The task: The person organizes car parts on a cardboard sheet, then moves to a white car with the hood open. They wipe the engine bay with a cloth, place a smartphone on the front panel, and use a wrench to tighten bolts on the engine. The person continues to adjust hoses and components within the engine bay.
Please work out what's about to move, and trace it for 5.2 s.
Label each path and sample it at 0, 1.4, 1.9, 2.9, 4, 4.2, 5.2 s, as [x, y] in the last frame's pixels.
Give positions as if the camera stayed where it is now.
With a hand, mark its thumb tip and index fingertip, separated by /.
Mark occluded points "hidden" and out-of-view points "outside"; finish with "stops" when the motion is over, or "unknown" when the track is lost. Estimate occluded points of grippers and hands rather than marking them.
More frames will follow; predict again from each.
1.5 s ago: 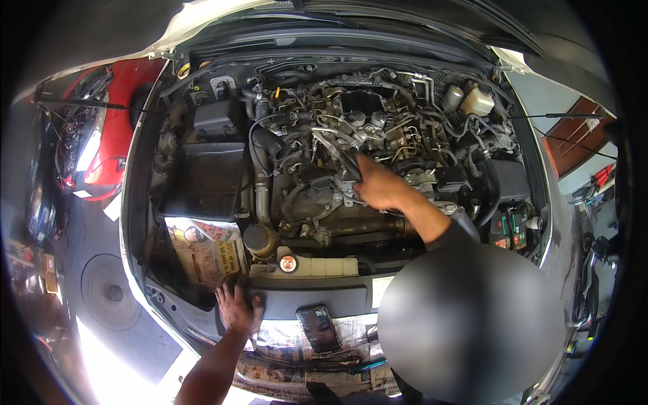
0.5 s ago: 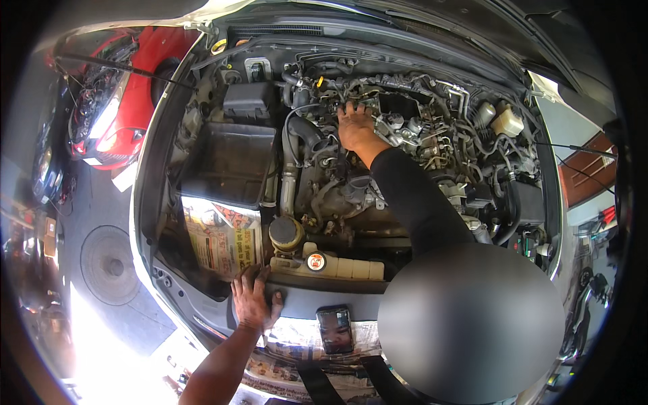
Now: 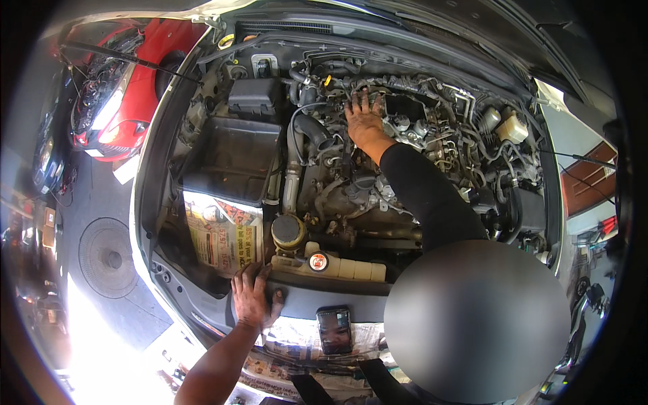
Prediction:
left hand: [277, 295]/[268, 266] [280, 293]/[267, 265] [280, 294]/[269, 265] [279, 294]/[268, 266] [272, 284]/[261, 259] [273, 280]/[263, 257] [277, 248]/[267, 245]
right hand: [355, 125]/[347, 102] [371, 130]/[340, 110] [369, 124]/[345, 105] [383, 119]/[356, 105] [439, 257]/[444, 238] [429, 253]/[438, 237] [426, 251]/[446, 236]

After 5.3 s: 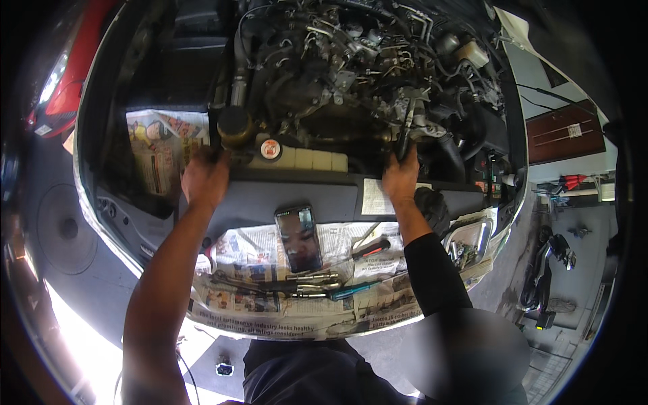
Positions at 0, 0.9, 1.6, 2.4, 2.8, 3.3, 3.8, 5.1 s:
pliers with dark green handles: [406, 132] [385, 59] [382, 55] [382, 59] [379, 60] hidden hidden hidden
right hand: [389, 152]/[407, 138] [384, 81]/[386, 57] [378, 75]/[376, 52] [377, 79]/[367, 52] [377, 80]/[367, 59] [380, 88]/[364, 54] [381, 79]/[365, 50] [382, 75]/[370, 51]

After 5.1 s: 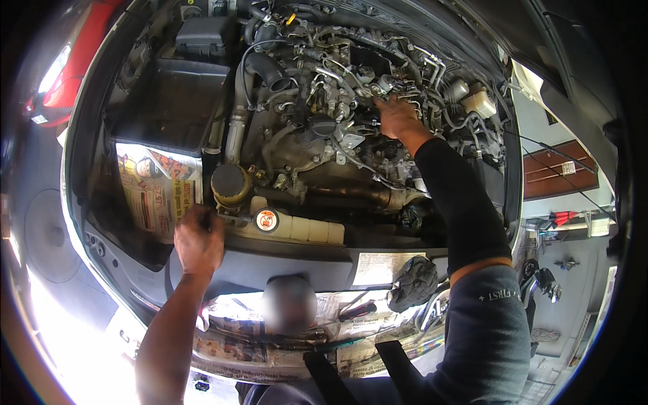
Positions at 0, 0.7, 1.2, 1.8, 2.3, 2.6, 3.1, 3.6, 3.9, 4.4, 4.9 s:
right hand: [388, 126]/[379, 97] [383, 132]/[382, 103] [380, 126]/[378, 99] [372, 108]/[378, 86] [379, 122]/[381, 97] [379, 118]/[386, 91] [376, 121]/[389, 95] [368, 126]/[381, 103] stops

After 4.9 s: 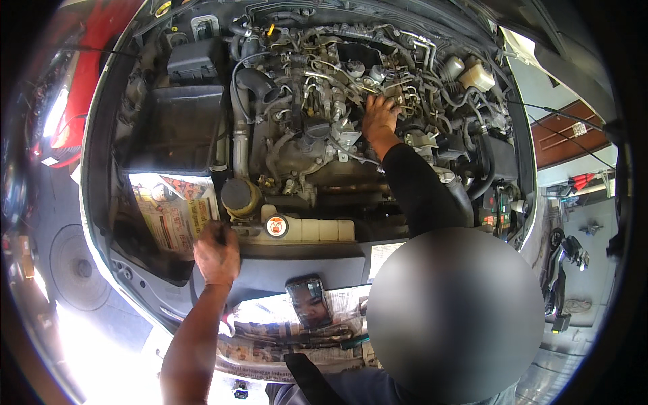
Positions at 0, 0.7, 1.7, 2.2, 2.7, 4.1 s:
pliers with dark green handles: hidden hidden hidden [396, 116] [358, 151] [317, 173]
right hand: [368, 118]/[374, 98] [382, 112]/[378, 90] [371, 123]/[373, 89] [389, 131]/[401, 112] [354, 176]/[370, 148] [325, 198]/[323, 170]

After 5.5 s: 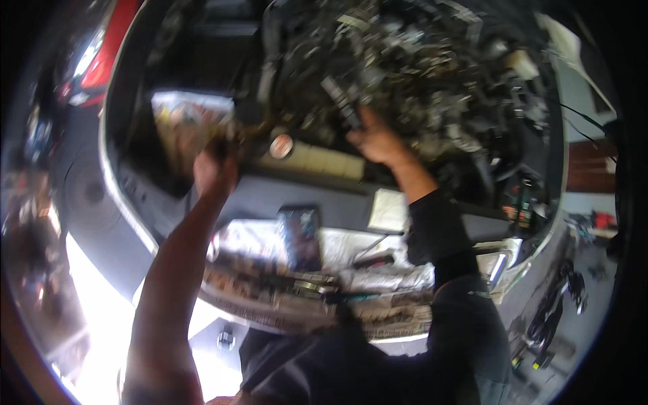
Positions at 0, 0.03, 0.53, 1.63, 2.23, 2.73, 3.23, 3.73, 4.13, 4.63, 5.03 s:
pliers with dark green handles: [344, 104] [343, 108] [398, 136] [396, 137] [393, 133] [383, 180] [363, 356] [363, 356] [363, 356] [370, 320] [374, 299]
left hand: [231, 144]/[226, 143] [231, 143]/[228, 143] [240, 142]/[237, 146] [171, 133]/[175, 134] [162, 380]/[168, 365] outside/[198, 401] outside/[227, 391] outside/[221, 392] outside/[232, 404] [226, 394]/[226, 388] [202, 291]/[199, 278]
right hand: [350, 133]/[357, 105] [350, 134]/[357, 106] [380, 148]/[399, 119] [390, 157]/[413, 139] [388, 151]/[410, 131] [386, 201]/[401, 179] outside unknown

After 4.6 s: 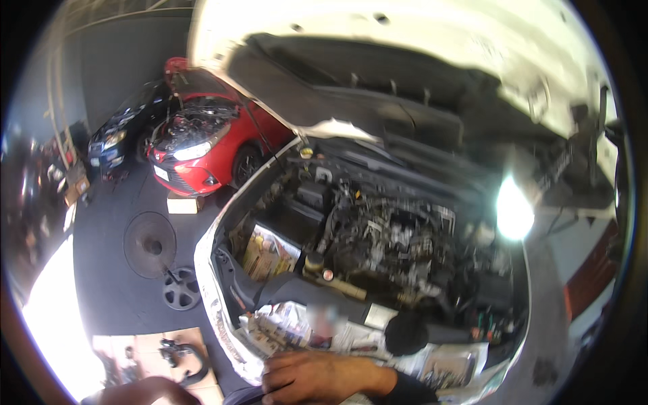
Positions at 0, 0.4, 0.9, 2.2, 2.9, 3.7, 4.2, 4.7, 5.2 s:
pliers with dark green handles: [360, 357] [363, 360] [365, 363] [366, 364] [385, 292] [420, 307] [414, 305] [414, 306] [419, 302]
left hand: [212, 404]/[212, 403] [257, 322]/[257, 317] [294, 270]/[291, 264] [297, 274]/[295, 276] stops
right hand: outside/[270, 404] [340, 350]/[345, 339] [355, 383]/[366, 358] [373, 384]/[373, 375] [391, 330]/[379, 303] [407, 324]/[419, 320] [402, 323]/[415, 318] [402, 323]/[415, 319] [407, 317]/[419, 311]

